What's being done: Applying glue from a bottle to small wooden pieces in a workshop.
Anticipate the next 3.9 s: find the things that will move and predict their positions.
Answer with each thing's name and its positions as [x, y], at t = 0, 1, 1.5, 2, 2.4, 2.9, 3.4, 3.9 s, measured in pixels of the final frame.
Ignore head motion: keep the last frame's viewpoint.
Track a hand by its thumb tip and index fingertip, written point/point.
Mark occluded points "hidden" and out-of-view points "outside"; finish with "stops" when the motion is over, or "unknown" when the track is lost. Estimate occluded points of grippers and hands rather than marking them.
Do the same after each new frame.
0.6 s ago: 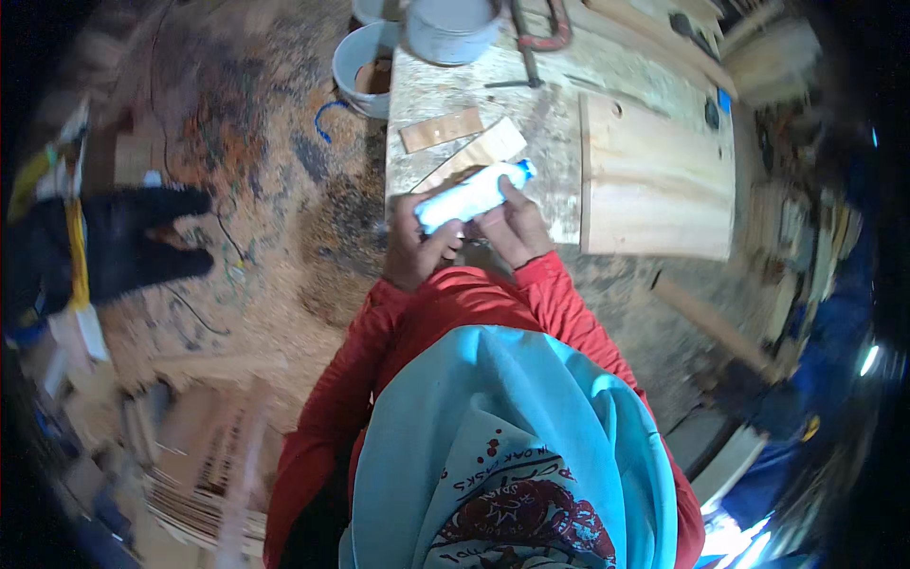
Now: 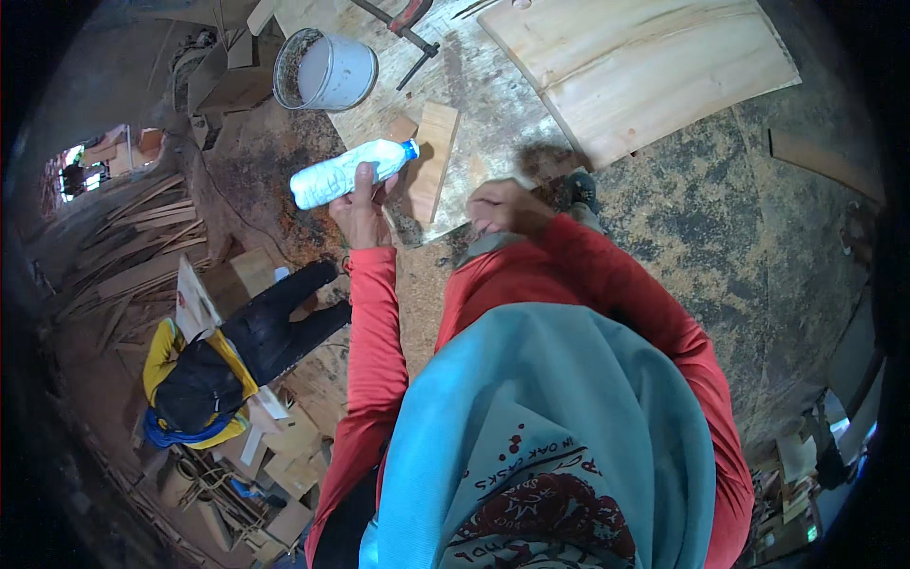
white plastic glue bottle with blue cap: [351, 172] [350, 206] [367, 178] [362, 186] stops
left hand: [364, 167]/[355, 158] [358, 201]/[350, 194] [389, 171]/[367, 164] [375, 178]/[369, 171] [387, 176]/[379, 169] [387, 168]/[374, 165] stops
right hand: [469, 223]/[467, 223] [438, 152]/[432, 152] [473, 153]/[466, 132] [468, 161]/[482, 162] stops

